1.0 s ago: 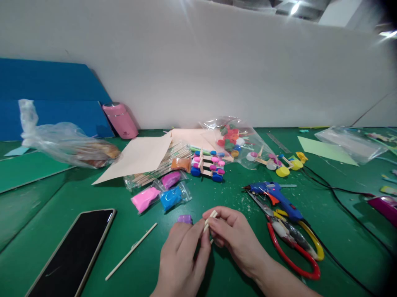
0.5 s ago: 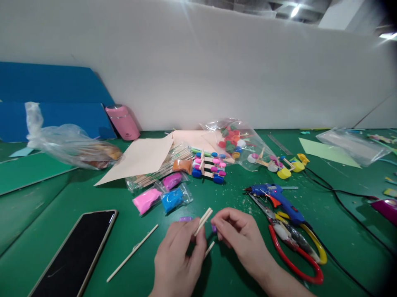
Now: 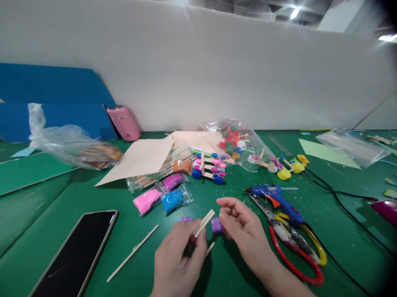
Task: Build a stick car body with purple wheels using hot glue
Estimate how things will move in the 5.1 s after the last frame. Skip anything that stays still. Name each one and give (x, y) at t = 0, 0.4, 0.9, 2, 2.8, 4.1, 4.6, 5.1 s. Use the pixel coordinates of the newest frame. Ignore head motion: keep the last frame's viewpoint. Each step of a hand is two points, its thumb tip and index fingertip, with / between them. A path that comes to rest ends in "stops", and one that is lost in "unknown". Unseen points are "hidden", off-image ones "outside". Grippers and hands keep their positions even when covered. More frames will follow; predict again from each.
pair of short wooden sticks: (204, 223) (211, 227) (211, 229) (212, 232) stops
left hand: (204, 233)/(207, 228) (209, 236)/(214, 235) (209, 237)/(215, 237) (209, 240)/(215, 237) (209, 237)/(214, 236) (209, 239)/(216, 239) stops
right hand: (221, 213)/(218, 203) (214, 228)/(209, 222) (215, 228)/(210, 224) (216, 230)/(211, 227) (214, 232)/(209, 228) (215, 234)/(211, 232) stops

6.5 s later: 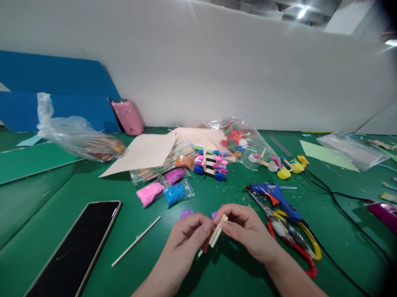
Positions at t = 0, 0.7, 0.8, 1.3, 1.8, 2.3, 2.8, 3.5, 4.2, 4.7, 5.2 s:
pair of short wooden sticks: (218, 231) (214, 228) (214, 228) (215, 223) (217, 230) (219, 221) (221, 224) (217, 233) (196, 207) (201, 210) (207, 216)
left hand: (212, 223)/(214, 243) (214, 223)/(212, 235) (215, 223)/(213, 234) (214, 222)/(214, 235) (217, 228)/(219, 238) (221, 232)/(228, 232) (221, 234)/(229, 231) (220, 229)/(220, 239) (198, 206)/(200, 213) (201, 210)/(203, 217) (208, 214)/(209, 222)
right hand: (220, 224)/(217, 225) (216, 215)/(216, 222) (216, 215)/(217, 222) (214, 215)/(208, 212) (215, 220)/(207, 224) (220, 219)/(216, 218) (222, 223)/(217, 222) (220, 223)/(210, 219) (252, 217)/(267, 243) (247, 253)/(260, 276) (287, 212)/(290, 203)

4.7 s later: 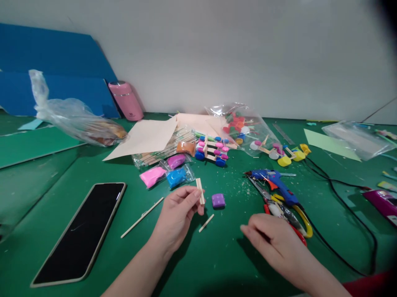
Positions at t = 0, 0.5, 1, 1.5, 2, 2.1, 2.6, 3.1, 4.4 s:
pair of short wooden sticks: (200, 191) (206, 196) (207, 198) (205, 197) (205, 197) (206, 198) stops
blue hot glue gun: (275, 180) (276, 180) (278, 174) (267, 196) (263, 196) (262, 196) (262, 194) (263, 195) (265, 197)
left hand: (201, 191)/(203, 198) (208, 195)/(208, 202) (209, 196)/(209, 204) (207, 194)/(208, 203) (207, 195)/(207, 203) (208, 196)/(207, 204) (208, 196)/(208, 205) stops
right hand: (243, 229)/(253, 248) (283, 196)/(287, 188) (282, 190)/(280, 187) (269, 216)/(265, 222) (264, 219)/(264, 230) (264, 217)/(267, 233) (263, 215)/(258, 220) (264, 217)/(254, 213) (264, 220)/(256, 216)

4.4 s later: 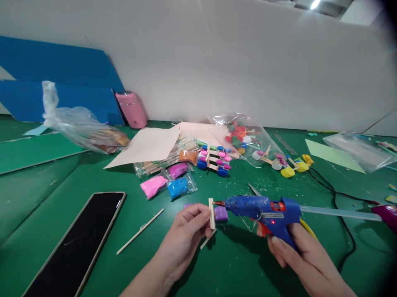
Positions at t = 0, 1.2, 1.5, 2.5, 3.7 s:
blue hot glue gun: (272, 213) (273, 216) (275, 218) (275, 222) (278, 230)
right hand: (272, 238)/(263, 233) (274, 241)/(265, 239) (275, 244)/(267, 243) (274, 244)/(265, 246) (277, 255)/(269, 254)

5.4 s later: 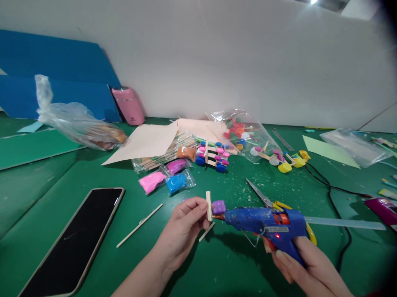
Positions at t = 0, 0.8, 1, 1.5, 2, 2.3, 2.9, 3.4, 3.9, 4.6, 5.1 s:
short wooden stick: (207, 232) (207, 232) (207, 232) (207, 232) (213, 239) (217, 241) (224, 199) (217, 207) stops
blue hot glue gun: (277, 224) (279, 183) (275, 183) (274, 187) stops
right hand: (275, 248)/(268, 251) (285, 195)/(285, 189) (280, 192)/(278, 191) (221, 238)/(212, 234) (221, 238)/(216, 242) (223, 242)/(219, 247) (223, 197)/(224, 196) (215, 207)/(215, 205) stops

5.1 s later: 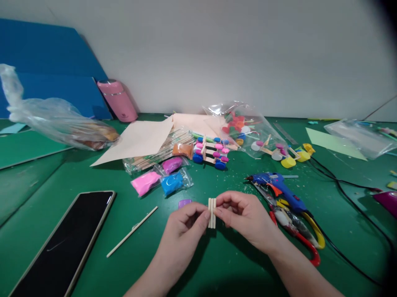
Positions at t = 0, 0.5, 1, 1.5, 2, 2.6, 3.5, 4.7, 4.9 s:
pair of short wooden sticks: (211, 213) (210, 213) (211, 215) (211, 215) (211, 214) (213, 222) (219, 211) stops
short wooden stick: (215, 214) (214, 214) (215, 215) (215, 215) (215, 214) (216, 225) (221, 216) stops
left hand: (214, 211)/(215, 223) (214, 211)/(216, 225) (213, 212)/(214, 227) (214, 212)/(215, 226) (213, 212)/(213, 226) (214, 215)/(216, 231) (211, 224)/(218, 213) stops
right hand: (214, 211)/(212, 209) (216, 210)/(215, 219) (215, 210)/(215, 219) (214, 210)/(215, 219) (214, 211)/(212, 218) (215, 216)/(210, 213) (224, 218)/(222, 207) stops

